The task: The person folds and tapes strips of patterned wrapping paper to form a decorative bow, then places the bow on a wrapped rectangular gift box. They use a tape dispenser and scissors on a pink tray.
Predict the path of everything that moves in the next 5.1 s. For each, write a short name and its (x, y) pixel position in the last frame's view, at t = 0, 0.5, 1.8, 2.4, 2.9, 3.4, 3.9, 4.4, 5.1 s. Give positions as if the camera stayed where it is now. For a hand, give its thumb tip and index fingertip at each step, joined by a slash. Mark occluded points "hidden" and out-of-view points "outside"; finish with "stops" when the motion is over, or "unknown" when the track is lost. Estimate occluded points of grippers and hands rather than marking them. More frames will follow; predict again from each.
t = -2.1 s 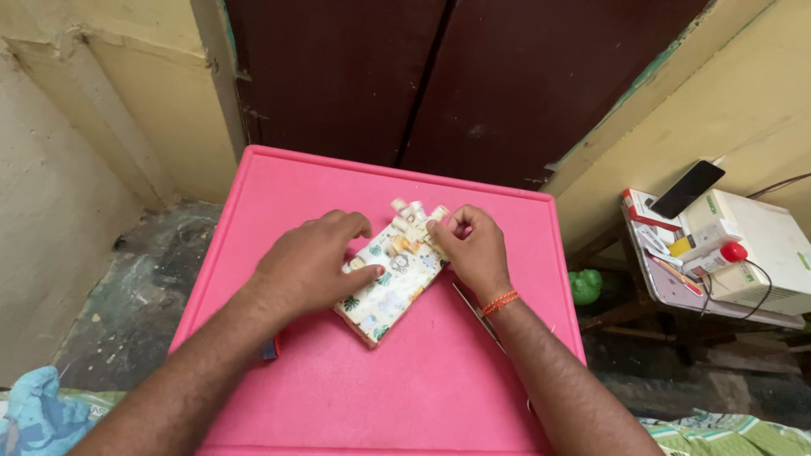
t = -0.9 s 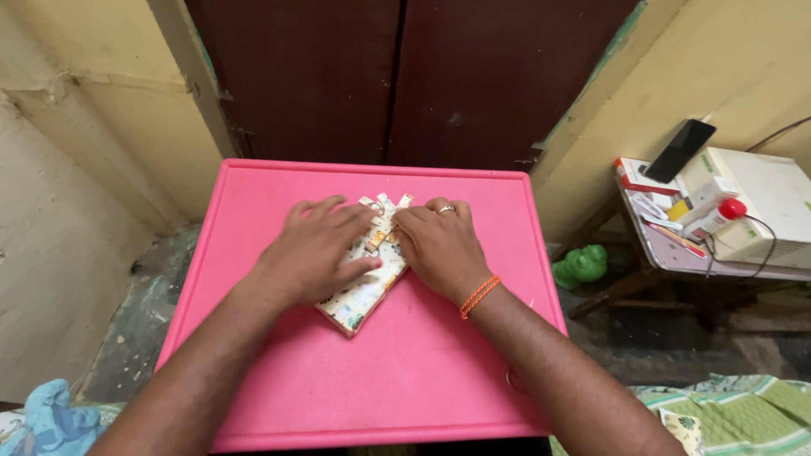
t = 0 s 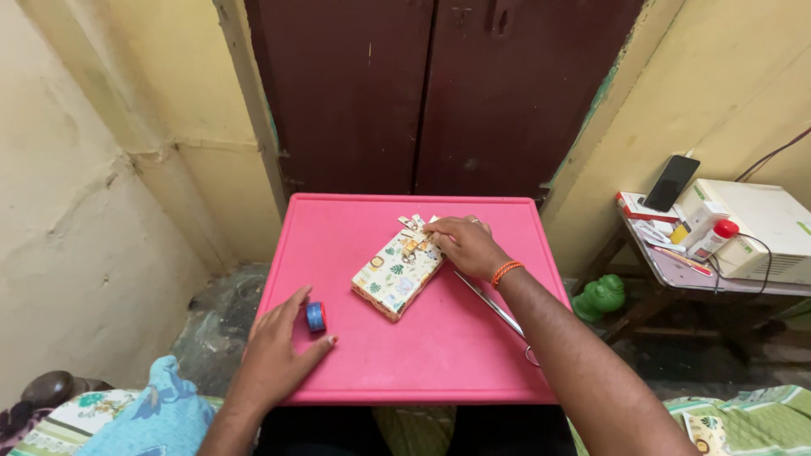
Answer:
blue and red tape dispenser: (316, 317) (323, 306) (435, 337) (435, 363) (433, 372) (440, 385) (450, 392) (383, 341) (352, 331)
left hand: (332, 341)/(305, 284) (328, 329)/(312, 289) (417, 363)/(430, 332) (424, 389)/(431, 364) (417, 396)/(426, 368) (435, 398)/(433, 375) (448, 401)/(444, 383) (391, 357)/(379, 317) (379, 281)/(374, 260)
right hand: (437, 236)/(426, 228) (481, 223)/(466, 213) (456, 365)/(453, 340) (456, 381)/(455, 370) (469, 376)/(471, 380) (474, 373)/(475, 378) (480, 372)/(480, 377) (474, 356)/(471, 349) (456, 251)/(455, 259)

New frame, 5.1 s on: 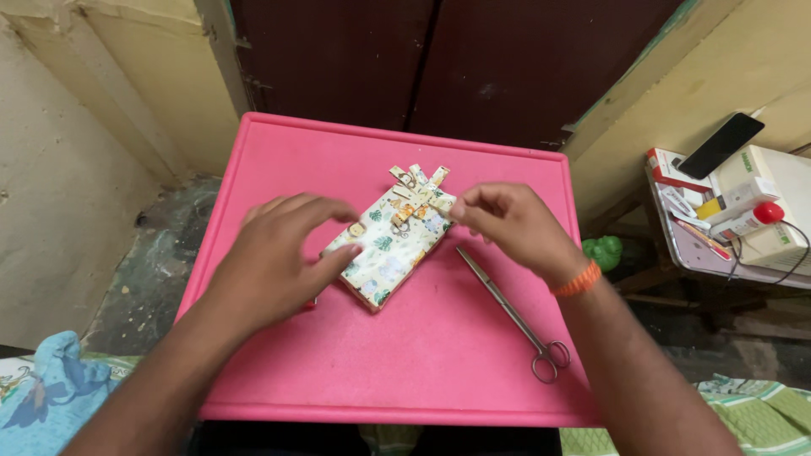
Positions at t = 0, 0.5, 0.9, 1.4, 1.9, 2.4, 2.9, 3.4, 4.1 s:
left hand: (353, 251)/(348, 219) (430, 230)/(429, 194) (429, 215)/(428, 205) (424, 213)/(427, 202) (426, 223)/(428, 205) (432, 221)/(437, 197) (436, 221)/(424, 211) (431, 218)/(414, 218) (425, 214)/(415, 215)
right hand: (457, 211)/(454, 219) (462, 186)/(460, 200) (455, 187)/(455, 204) (446, 189)/(451, 201) (443, 194)/(456, 203) (443, 197)/(456, 203) (442, 200)/(457, 202) (467, 189)/(471, 189) (458, 191)/(458, 197)

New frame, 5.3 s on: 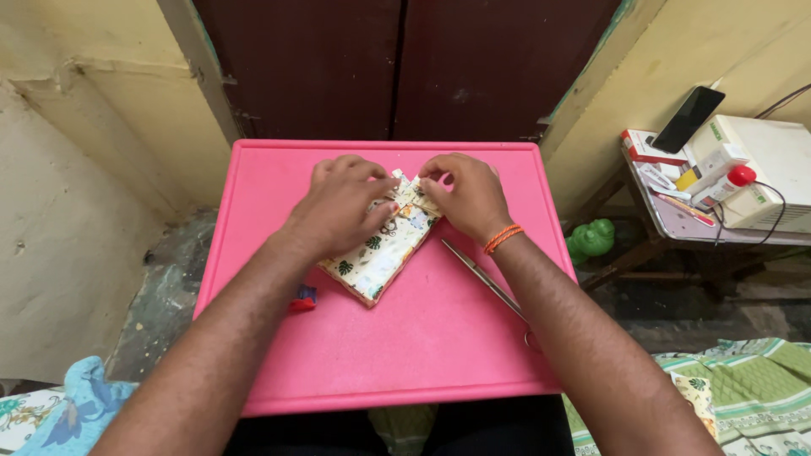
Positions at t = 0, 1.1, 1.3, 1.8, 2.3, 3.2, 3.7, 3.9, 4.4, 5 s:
blue and red tape dispenser: (303, 299) (351, 296) (361, 306) (378, 360) (368, 350) (326, 331) (304, 321) (312, 321) stops
left hand: (395, 209)/(396, 185) (342, 317)/(340, 289) (355, 331)/(352, 296) (364, 388)/(374, 352) (362, 382)/(367, 346) (387, 455)/(394, 405) (313, 340)/(298, 297) (318, 328)/(308, 267) (394, 194)/(388, 196) (389, 174)/(384, 183)
right hand: (423, 184)/(423, 181) (398, 297)/(385, 267) (392, 323)/(380, 286) (402, 372)/(406, 366) (420, 366)/(421, 367) (400, 369)/(398, 372) (430, 210)/(423, 216) (407, 185)/(409, 198) (402, 186)/(403, 197) (397, 170)/(396, 173)

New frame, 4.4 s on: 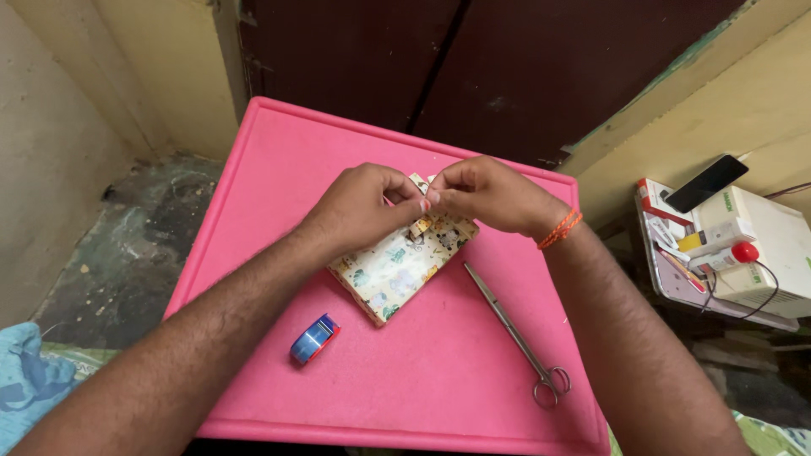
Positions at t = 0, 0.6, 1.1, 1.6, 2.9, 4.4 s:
gift box wrapped in patterned paper with bow: (400, 260) (400, 260) (400, 260) (400, 260) (400, 260) (418, 186)
left hand: (425, 207)/(416, 208) (423, 185)/(413, 192) (417, 200)/(404, 207) (414, 209)/(393, 213) (389, 227)/(415, 220) (407, 207)/(387, 161)
right hand: (433, 200)/(431, 212) (433, 181)/(429, 184) (430, 194)/(441, 209) (426, 207)/(439, 215) (436, 208)/(440, 202) (439, 215)/(449, 162)

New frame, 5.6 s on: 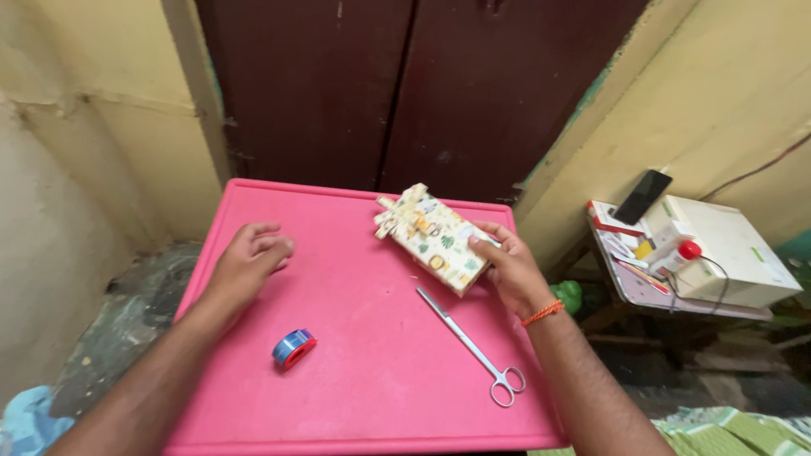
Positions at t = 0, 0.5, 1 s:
gift box wrapped in patterned paper with bow: (440, 241) (463, 250) (433, 270)
blue and red tape dispenser: (294, 348) (294, 348) (271, 340)
left hand: (288, 244)/(277, 227) (290, 393)/(300, 302) (268, 364)/(265, 337)
right hand: (473, 239)/(471, 224) (472, 293)/(496, 246) (447, 314)/(479, 259)

